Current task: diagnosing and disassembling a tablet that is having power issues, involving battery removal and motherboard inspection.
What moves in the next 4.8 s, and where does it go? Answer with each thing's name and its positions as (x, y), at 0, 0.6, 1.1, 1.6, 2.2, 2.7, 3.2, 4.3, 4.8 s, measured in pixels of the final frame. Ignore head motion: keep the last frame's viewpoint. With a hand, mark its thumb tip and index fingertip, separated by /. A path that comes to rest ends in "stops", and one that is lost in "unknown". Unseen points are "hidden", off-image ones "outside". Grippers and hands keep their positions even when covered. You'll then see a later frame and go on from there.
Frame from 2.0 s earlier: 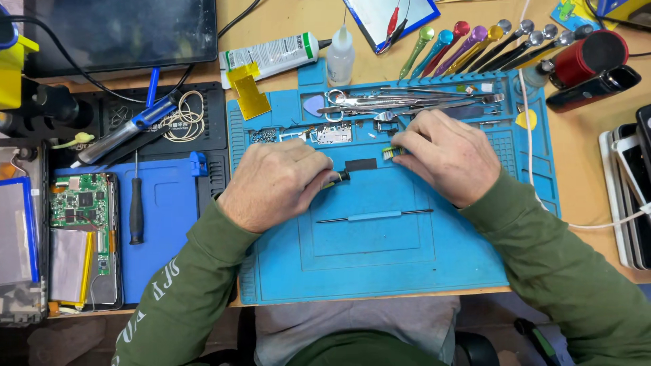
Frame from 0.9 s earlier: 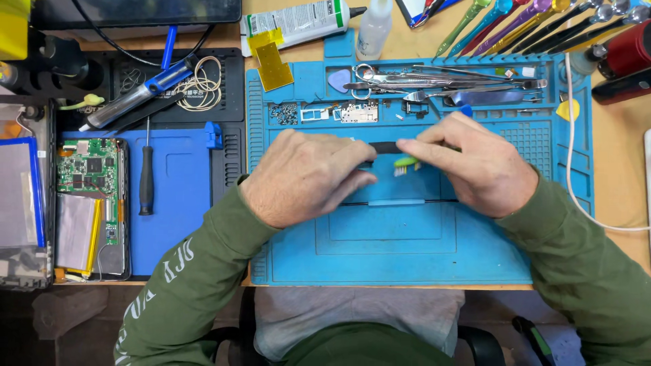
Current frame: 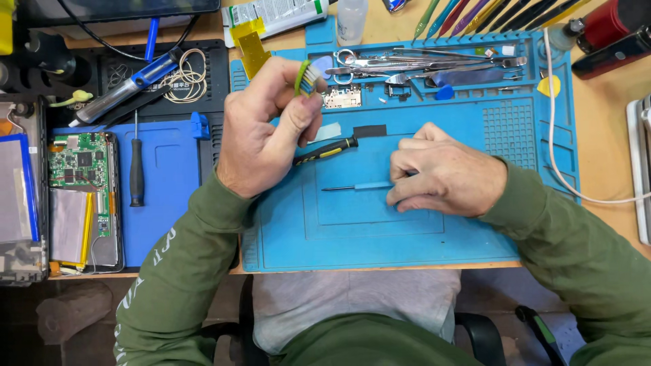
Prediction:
green toothbrush: (299, 85) (229, 50) (194, 46) (285, 92) (328, 144) (351, 145) (342, 211) (288, 206) (288, 206)
tablet body with green motherboard: (84, 201) (84, 201) (84, 201) (84, 201) (84, 201) (84, 201) (84, 201) (53, 192) outside
flat silver battery with yellow edges: (71, 228) (71, 228) (71, 228) (71, 228) (71, 228) (71, 228) (71, 228) (44, 213) (106, 212)
left hand: (314, 94)/(320, 91) (250, 58)/(257, 49) (211, 54)/(216, 43) (307, 96)/(296, 99) (360, 181)/(310, 152) (364, 159)/(335, 145) (322, 191)/(320, 215) (64, 234)/(47, 240) outside
right hand: (395, 211)/(391, 205) (379, 194)/(381, 187) (281, 95)/(274, 76) (379, 181)/(380, 172) (392, 173)/(395, 166) (399, 184)/(398, 176) (396, 194)/(388, 164) (400, 183)/(391, 166) (400, 180)/(392, 167)

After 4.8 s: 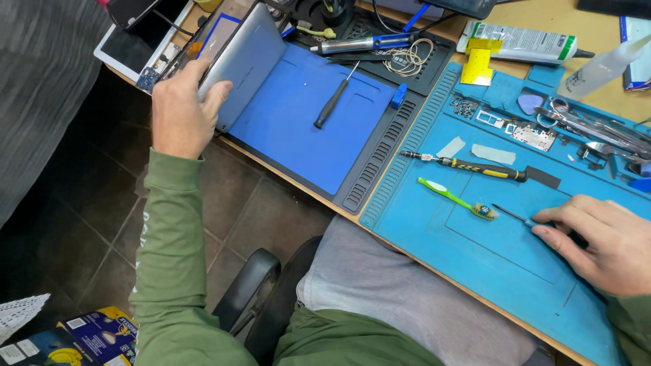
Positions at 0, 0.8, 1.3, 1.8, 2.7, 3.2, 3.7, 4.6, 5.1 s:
tablet body with green motherboard: (234, 63) (622, 189) outside outside (633, 207) (615, 213) (564, 186) (545, 129) (585, 217)
silver tablet back cover: (250, 67) outside outside outside outside (646, 219) outside outside outside
flat silver battery with yellow edges: (329, 110) (556, 172) (615, 208) (570, 212) (560, 194) (580, 211) hidden hidden hidden
left hand: (228, 81)/(212, 61) (550, 223)/(562, 200) (647, 285)/outside (599, 283)/(634, 170) (581, 218)/(570, 172) (609, 260)/(578, 200) (542, 201)/(608, 151) (530, 160)/(556, 119) (532, 234)/(627, 204)
right hand: (539, 233)/(535, 218) (603, 280)/(563, 193) outside (636, 250)/(623, 176) outside/(595, 174) (650, 229)/(628, 160) outside outside outside

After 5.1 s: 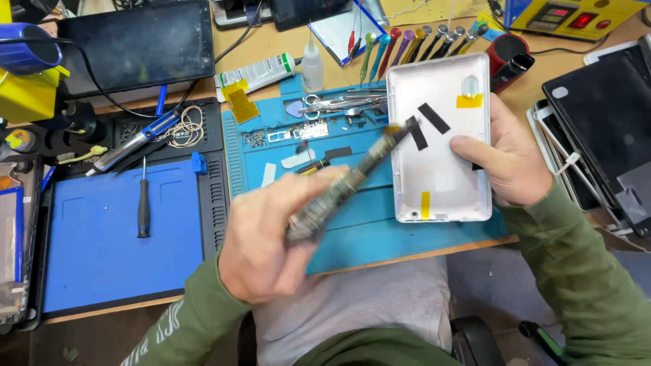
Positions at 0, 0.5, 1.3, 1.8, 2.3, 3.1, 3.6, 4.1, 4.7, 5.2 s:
green toothbrush: (286, 202) (286, 202) (286, 202) (286, 202) (286, 202) (304, 194) (314, 190) (310, 171) (293, 178) (278, 184)
tablet body with green motherboard: (344, 185) (359, 239) (354, 230) (358, 232) (354, 223) stops
silver tablet back cover: (440, 139) (454, 170) (508, 203) (591, 170) (613, 147) hidden hidden hidden hidden hidden
flat silver battery with yellow edges: hidden (338, 241) (339, 229) (341, 233) (338, 226) (333, 225) (333, 225) (333, 225) (334, 224) (340, 228)
light blue double-ended spudger: hidden (372, 181) (372, 181) (372, 181) (372, 181) (372, 181) (369, 177) (365, 172) (361, 167) (330, 160)
black and yellow screwdriver: (308, 169) (308, 169) (308, 169) (308, 169) (308, 169) (308, 169) (307, 143) (301, 139) (272, 169) (301, 149)
left hand: (314, 225)/(331, 177) (366, 251)/(362, 239) (379, 267)/(342, 215) (376, 261)/(349, 221) (362, 256)/(342, 215) (331, 170)/(328, 174) (304, 192)/(301, 185) (312, 196)/(309, 185) (325, 260)/(327, 198) (332, 228)/(341, 202)
right hand: (455, 138)/(455, 97) (466, 170)/(488, 126) (557, 197)/(551, 181) outside (612, 183)/(604, 164) (406, 196)/(401, 196) (399, 200)/(394, 194) (398, 195)/(391, 182) (398, 195)/(394, 175) (400, 192)/(397, 170)

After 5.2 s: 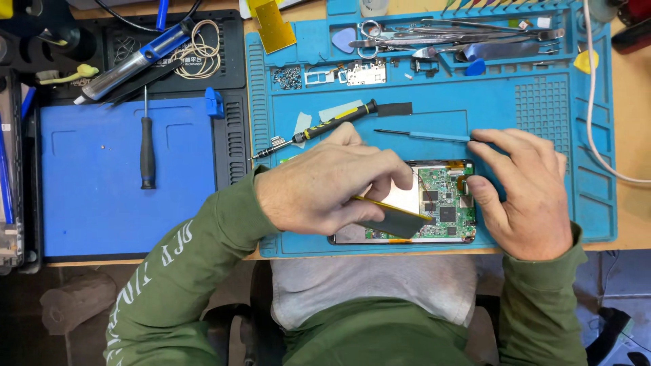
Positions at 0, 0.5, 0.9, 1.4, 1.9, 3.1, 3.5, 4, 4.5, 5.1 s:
flat silver battery with yellow edges: (392, 218) (399, 134) (404, 136) (401, 158) (397, 166) (394, 166) (396, 165) (394, 171) (393, 175) (415, 174)
left hand: (381, 215)/(401, 188) (372, 133)/(381, 121) (360, 134)/(379, 134) (373, 143)/(377, 133) (366, 135)/(372, 136) (370, 158)/(370, 149) (372, 147)/(375, 138) (368, 142)/(366, 152) (366, 138)/(358, 157) (370, 143)/(389, 148)
right hand: (474, 179)/(471, 147) (428, 173)/(412, 157) (408, 145)/(405, 135) (407, 145)/(412, 151) (408, 150)/(403, 153) (410, 156)/(415, 128) (418, 148)/(422, 131) (415, 157)/(421, 140) (412, 159)/(413, 124) (423, 149)/(423, 116)

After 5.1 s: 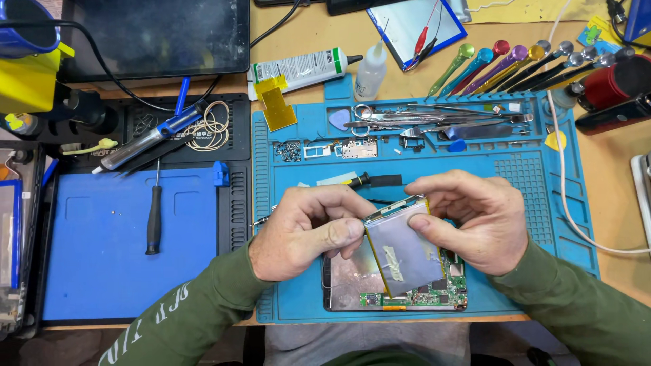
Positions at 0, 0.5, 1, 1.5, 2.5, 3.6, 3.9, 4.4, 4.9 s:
flat silver battery with yellow edges: (404, 246) (394, 240) (389, 254) (393, 260) (390, 262) (382, 200) (380, 200) (375, 205) (381, 202)
left hand: (360, 225)/(378, 223) (356, 222)/(367, 218) (352, 228)/(354, 238) (355, 227)/(353, 239) (354, 223)/(353, 236) (354, 208)/(350, 206) (350, 202)/(348, 201) (347, 200)/(349, 204) (351, 201)/(351, 208)
right hand: (411, 220)/(410, 190) (407, 222)/(407, 203) (404, 225)/(405, 238) (404, 227)/(408, 240) (402, 232)/(398, 241) (423, 196)/(412, 186) (419, 199)/(404, 189) (415, 208)/(400, 201) (424, 194)/(400, 196)

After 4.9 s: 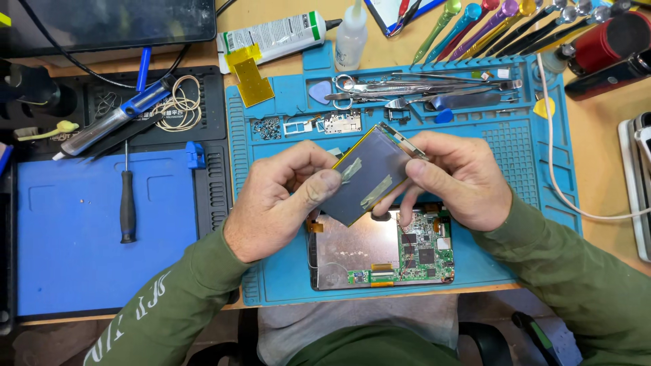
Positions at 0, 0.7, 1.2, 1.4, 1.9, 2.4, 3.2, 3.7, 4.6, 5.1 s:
flat silver battery with yellow edges: (366, 176) (350, 188) (358, 186) (356, 194) (353, 189) (354, 192) (375, 206) (361, 189) (355, 182) (352, 177)
left hand: (334, 176)/(335, 184) (324, 168)/(329, 177) (369, 201)/(366, 149) (364, 201)/(370, 160) (357, 192)/(366, 157) (360, 199)/(367, 158) (378, 224)/(385, 172) (368, 212)/(362, 151) (363, 192)/(352, 152) (355, 183)/(343, 148)
right hand: (409, 166)/(385, 169) (401, 180)/(399, 180) (408, 185)/(399, 189) (399, 195)/(400, 190) (392, 189)/(401, 190) (413, 186)/(396, 175) (423, 186)/(417, 192) (412, 214)/(408, 207) (400, 192)/(415, 197) (398, 190)/(401, 182)

